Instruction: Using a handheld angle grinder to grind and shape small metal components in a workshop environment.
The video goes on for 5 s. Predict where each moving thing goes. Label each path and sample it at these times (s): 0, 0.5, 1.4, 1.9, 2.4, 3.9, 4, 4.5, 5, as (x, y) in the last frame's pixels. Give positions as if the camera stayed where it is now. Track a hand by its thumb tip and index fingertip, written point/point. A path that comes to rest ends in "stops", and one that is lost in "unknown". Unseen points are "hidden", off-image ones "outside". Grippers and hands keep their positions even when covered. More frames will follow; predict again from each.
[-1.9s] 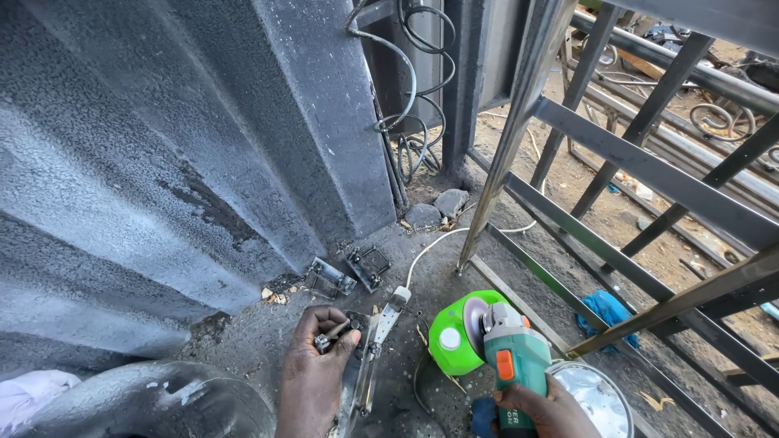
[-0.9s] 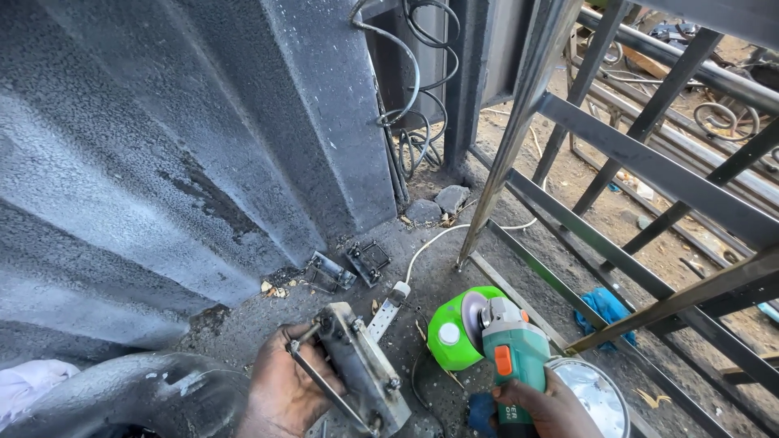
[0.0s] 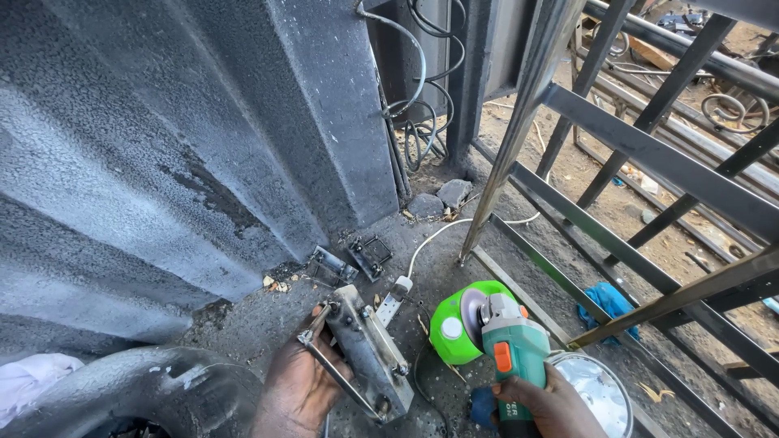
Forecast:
teal angle grinder: (515, 350) (512, 350) (511, 352) (511, 352) (520, 347) (511, 342) (506, 344) outside outside
metal bracket with welded rods: (363, 354) (362, 370) (374, 371) (386, 373) (351, 348) (321, 406) outside outside outside
left hand: (321, 308)/(338, 314) (320, 322)/(334, 321) (319, 318)/(330, 323) (348, 316)/(351, 322) (305, 296)/(329, 298) (302, 331)/(312, 346) (288, 418)/(290, 409) outside outside
right hand: (494, 374)/(507, 360) (492, 380)/(501, 363) (492, 384)/(498, 369) (493, 381)/(498, 362) (498, 378)/(504, 360) (496, 376)/(498, 351) (488, 385)/(492, 356) outside outside

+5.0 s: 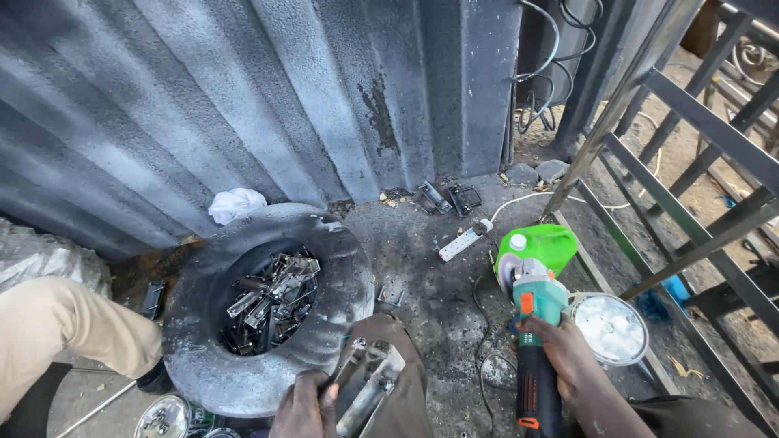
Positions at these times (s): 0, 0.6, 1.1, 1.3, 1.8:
metal bracket with welded rods: (365, 387) (373, 382) (376, 385) (378, 374) (391, 288)
left hand: (332, 384)/(325, 383) (341, 379)/(337, 372) (355, 375)/(339, 388) (415, 397)/(342, 353) (367, 256)/(359, 266)

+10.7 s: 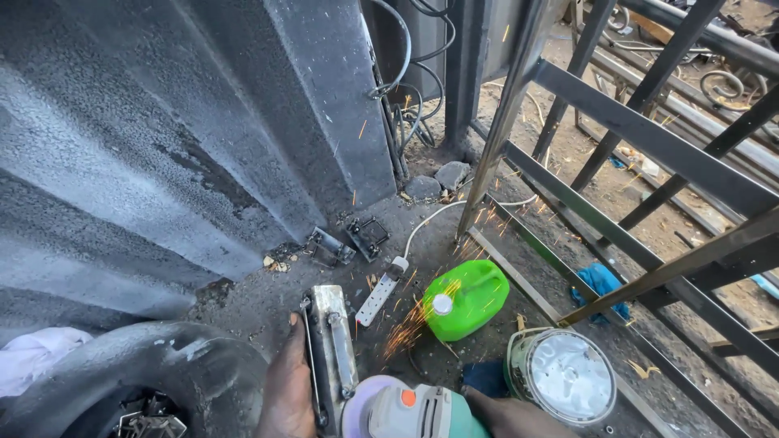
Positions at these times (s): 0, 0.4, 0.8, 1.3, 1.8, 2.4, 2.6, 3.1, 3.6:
teal angle grinder: hidden hidden (459, 366) (472, 338) (472, 338) (449, 374) (450, 387) (449, 381) (445, 387)
metal bracket with welded rods: (330, 353) (336, 357) (364, 362) (388, 369) (380, 363) (350, 349) (350, 353) (347, 348) (343, 348)
left hand: (296, 316)/(332, 326) (303, 316)/(337, 324) (332, 322)/(360, 329) (364, 327)/(387, 347) (349, 322)/(381, 343) (328, 315)/(351, 312) (331, 318)/(353, 318) (320, 320)/(341, 310) (318, 321)/(345, 317)

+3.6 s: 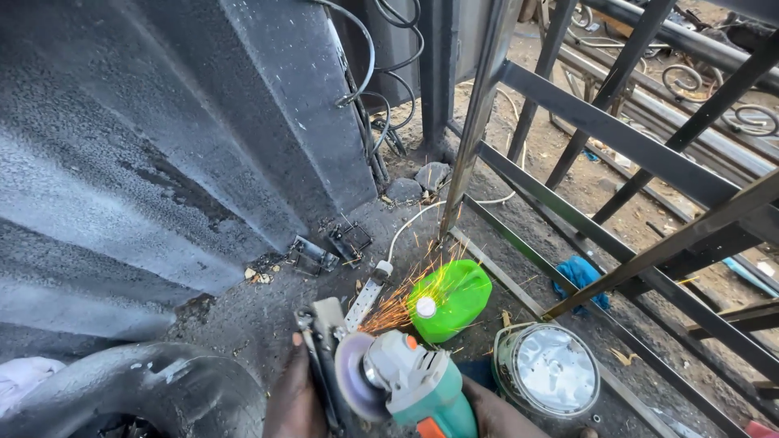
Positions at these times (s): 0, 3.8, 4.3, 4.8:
teal angle grinder: (431, 392) (417, 388) (416, 403) (419, 394)
metal bracket with welded rods: (325, 360) hidden hidden (328, 394)
right hand: (439, 393)/(424, 373) outside/(416, 359) outside/(420, 363) outside/(425, 358)

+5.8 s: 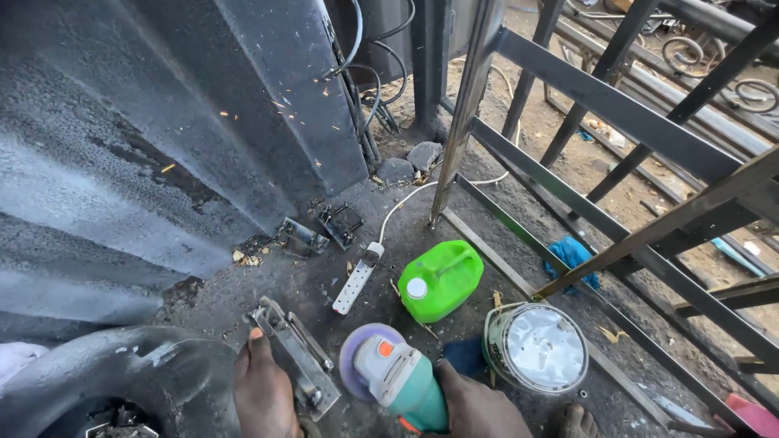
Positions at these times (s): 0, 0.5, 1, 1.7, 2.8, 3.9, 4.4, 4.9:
teal angle grinder: (409, 386) (420, 370) (419, 372) (409, 378) (406, 378) (408, 383) (403, 383) (397, 383)
metal bracket with welded rods: (296, 358) (304, 337) (309, 337) (309, 335) (312, 334) (311, 335) (292, 334) (288, 336)
left hand: (258, 328)/(261, 333) (242, 315)/(269, 321) (257, 326)/(270, 355) (237, 331)/(255, 376) (278, 326)/(286, 311) (282, 325)/(290, 314) (272, 325)/(292, 318) (202, 323)/(242, 320)
right hand: (411, 433)/(437, 360) (416, 416)/(434, 376) (425, 417)/(415, 394) (417, 411)/(399, 388) (416, 410)/(412, 381) (437, 412)/(429, 376) unknown

